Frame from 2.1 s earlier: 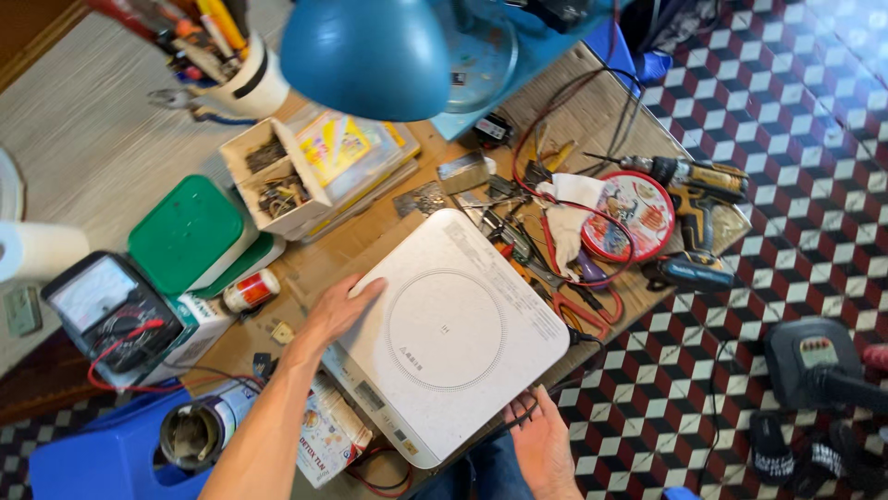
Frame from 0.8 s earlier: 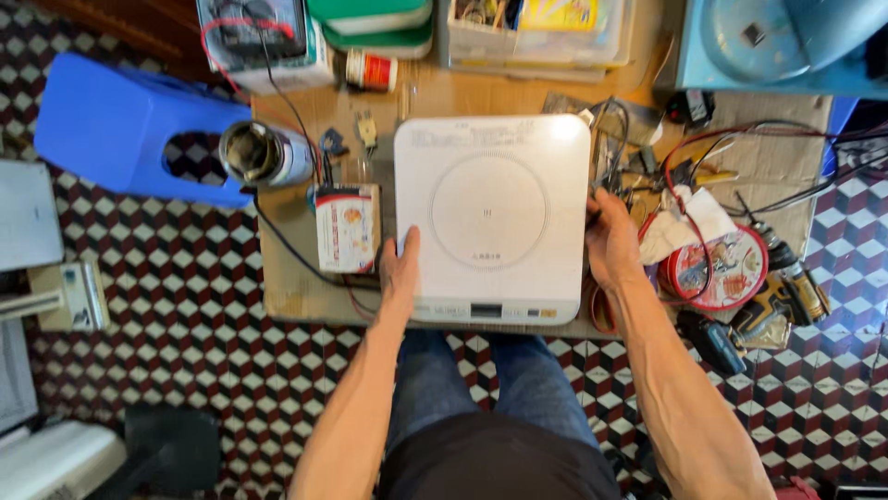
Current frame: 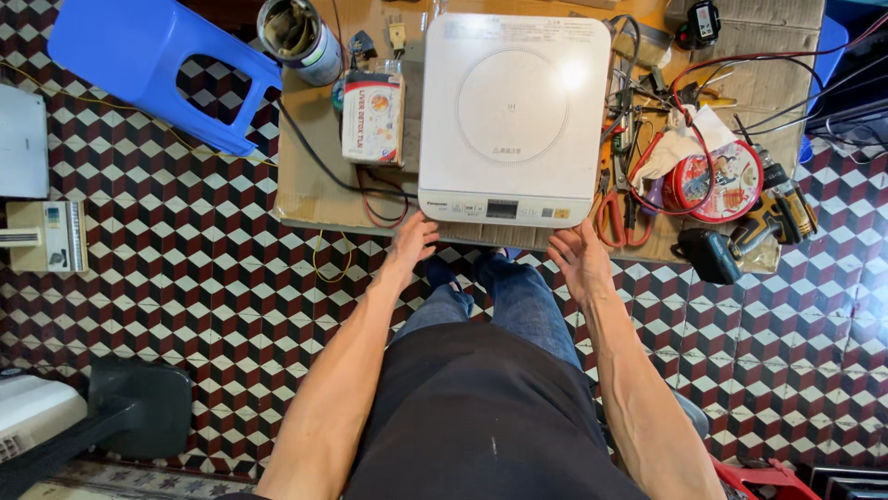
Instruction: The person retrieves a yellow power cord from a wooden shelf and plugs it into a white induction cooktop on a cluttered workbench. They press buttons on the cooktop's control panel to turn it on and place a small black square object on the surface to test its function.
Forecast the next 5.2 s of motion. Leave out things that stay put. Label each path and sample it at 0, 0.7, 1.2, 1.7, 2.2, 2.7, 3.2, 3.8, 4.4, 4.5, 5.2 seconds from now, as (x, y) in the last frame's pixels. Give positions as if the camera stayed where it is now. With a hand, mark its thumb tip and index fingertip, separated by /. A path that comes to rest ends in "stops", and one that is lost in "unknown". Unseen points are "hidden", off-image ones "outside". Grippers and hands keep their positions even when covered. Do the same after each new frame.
left hand: (424, 223)/(429, 216) (473, 314)/(471, 297) (522, 345)/(506, 312) (507, 191)/(491, 151) (496, 213)/(502, 204) (541, 287)/(543, 255) (551, 283)/(553, 251) (554, 275)/(558, 252) (555, 279)/(560, 256) (555, 279)/(559, 255) (558, 275)/(559, 249)
right hand: (588, 222)/(567, 223) (561, 333)/(557, 323) (597, 382)/(594, 371) (598, 302)/(602, 295) (590, 298)/(596, 291) (612, 337)/(617, 326) (612, 348)/(617, 335) (601, 349)/(607, 336) (595, 341)/(600, 327) (596, 341)/(601, 327) (602, 344)/(608, 329)

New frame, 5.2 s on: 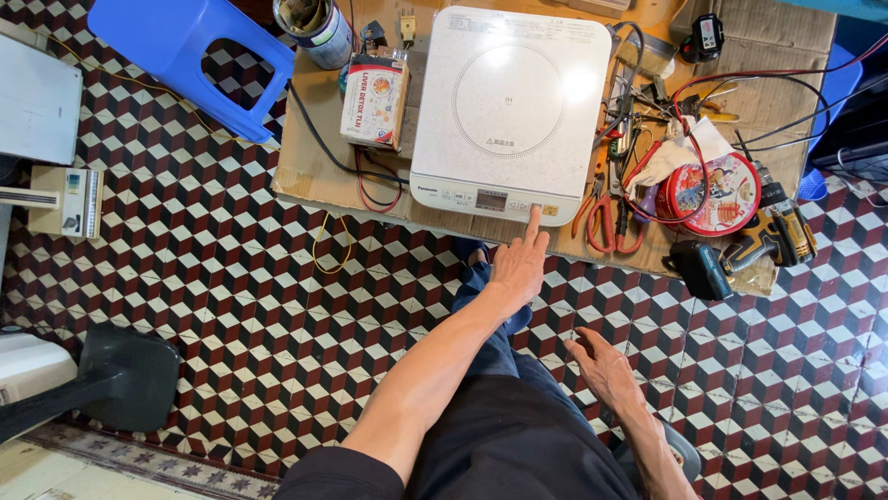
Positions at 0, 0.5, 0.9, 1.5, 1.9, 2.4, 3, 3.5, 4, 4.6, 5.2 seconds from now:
white induction cooktop: (508, 114) (506, 114) (493, 110) (493, 93) (493, 91) (494, 91) (499, 92) (496, 95) stops
left hand: (535, 269)/(538, 244) (425, 196)/(441, 193) (409, 182)/(427, 184) (402, 165)/(426, 173) (399, 159)/(424, 170) (399, 160)/(425, 169) (391, 157)/(425, 165) (388, 160)/(424, 170) stops
right hand: (570, 341)/(580, 330) (569, 339)/(578, 330) (587, 220)/(589, 213) (572, 188)/(580, 168) (572, 192)/(585, 169) (574, 191)/(586, 167) (565, 188)/(587, 164) (572, 186)/(586, 167) (556, 189)/(579, 170) (556, 191)/(580, 173) (560, 191)/(568, 181)

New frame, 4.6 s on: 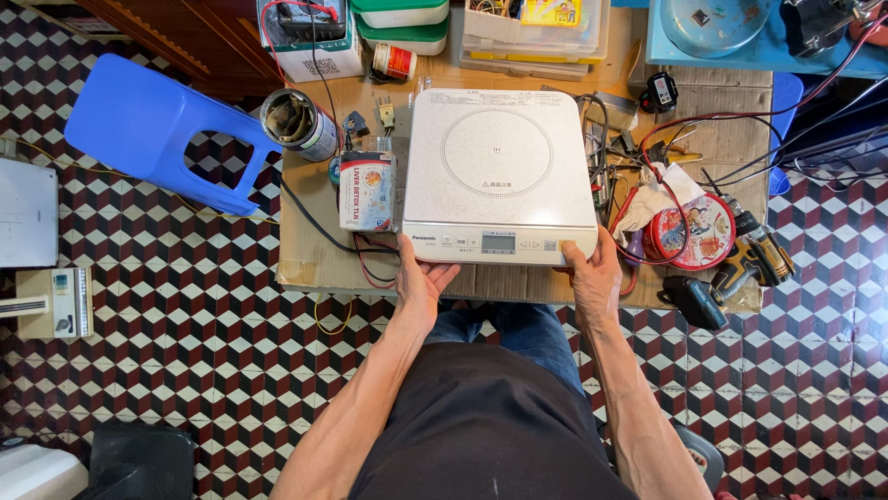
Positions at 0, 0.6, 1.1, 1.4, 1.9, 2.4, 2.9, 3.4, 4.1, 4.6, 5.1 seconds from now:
right hand: (566, 245)/(583, 222) (570, 243)/(573, 231) (570, 243)/(567, 234) stops

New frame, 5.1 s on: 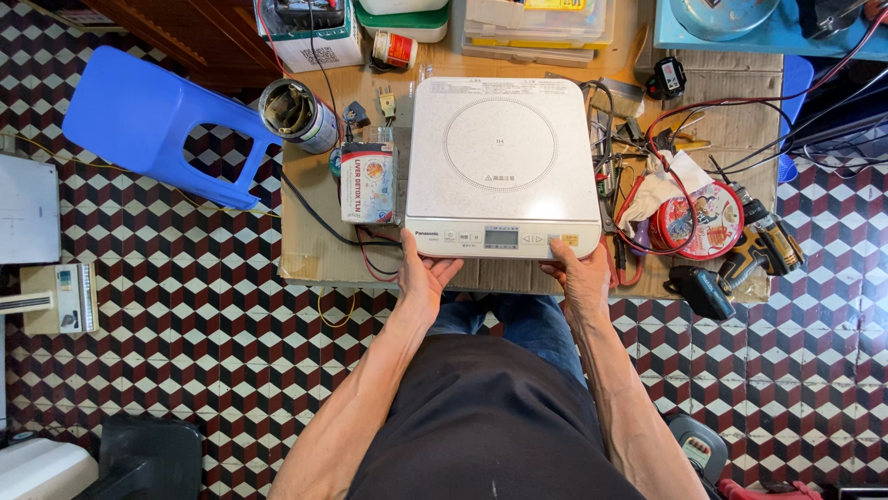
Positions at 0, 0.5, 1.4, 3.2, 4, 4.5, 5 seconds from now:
white induction cooktop: (501, 165) (501, 166) (501, 166) (528, 156) (550, 141) (539, 153) (532, 159)
black power cord: (340, 239) (340, 239) (340, 239) (348, 245) (362, 249) (475, 281) (499, 280)
right hand: (558, 240)/(568, 232) (557, 241)/(567, 232) (556, 240)/(568, 233) (517, 262)/(520, 255) (498, 260)/(494, 255) (521, 270)/(517, 264) (541, 276)/(545, 271)

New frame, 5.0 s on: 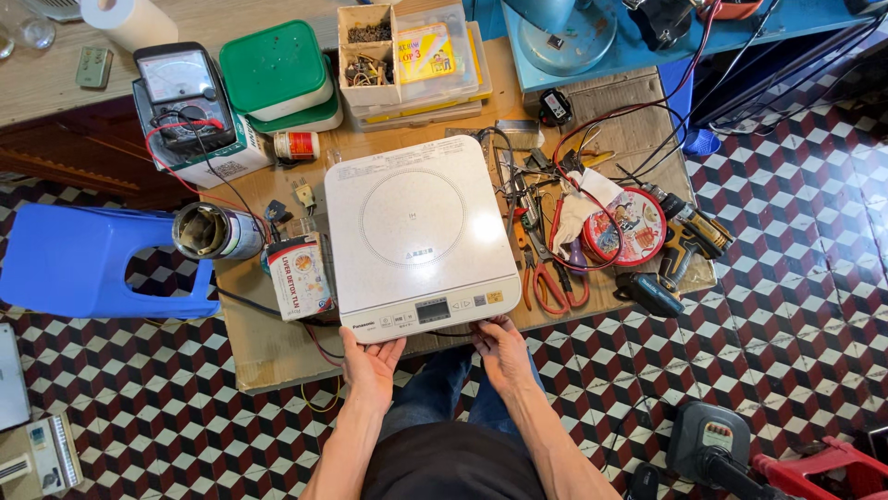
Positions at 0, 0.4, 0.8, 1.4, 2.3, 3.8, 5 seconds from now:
white induction cooktop: (419, 237) (408, 241) (409, 236) (413, 244) (432, 216) stops
black power cord: (451, 335) (456, 328) (438, 339) (444, 342) (446, 311) (337, 153) (393, 160)
left hand: (343, 328)/(374, 321) (331, 332)/(363, 322) (342, 329)/(371, 321) (354, 334)/(385, 328) (361, 294)/(370, 294) (232, 186)/(225, 191) (542, 217)/(543, 217)
right hand: (487, 324)/(490, 317) (502, 319)/(501, 310) (502, 322)/(497, 317) (494, 322)/(504, 315) (518, 286)/(515, 289) (438, 153)/(430, 167) (628, 249)/(639, 230)

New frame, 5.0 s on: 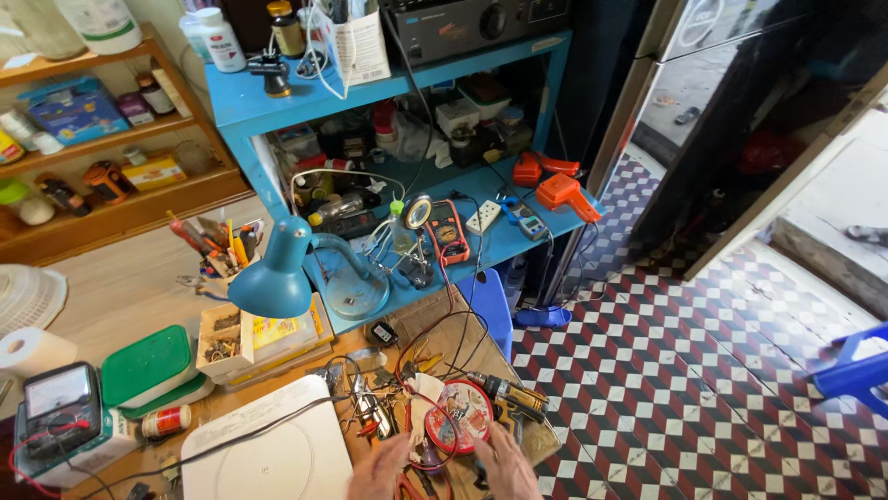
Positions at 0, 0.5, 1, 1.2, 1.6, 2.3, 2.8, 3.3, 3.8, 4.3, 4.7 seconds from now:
black power cord: (250, 435) (248, 449) (261, 449) (257, 406) (283, 418) (263, 414) (162, 486) (162, 486) (162, 486) (162, 486) hidden
left hand: (396, 441)/(406, 437) (312, 438)/(312, 420) (312, 434)/(313, 436) (301, 402)/(301, 397) (322, 407)/(318, 407) (324, 392)/(322, 396) (328, 402)/(324, 393) (474, 405)/(517, 399) (502, 427)/(511, 430) (470, 314)/(442, 319) (450, 265)/(428, 280)
right hand: (481, 444)/(490, 421) (416, 439)/(417, 423) (381, 424)/(375, 403) (375, 401)/(378, 389) (371, 382)/(368, 365) (362, 390)/(361, 369) (402, 413)/(405, 406) (533, 428)/(523, 405) (625, 446)/(627, 430) (508, 266)/(497, 246) (454, 257)/(439, 251)

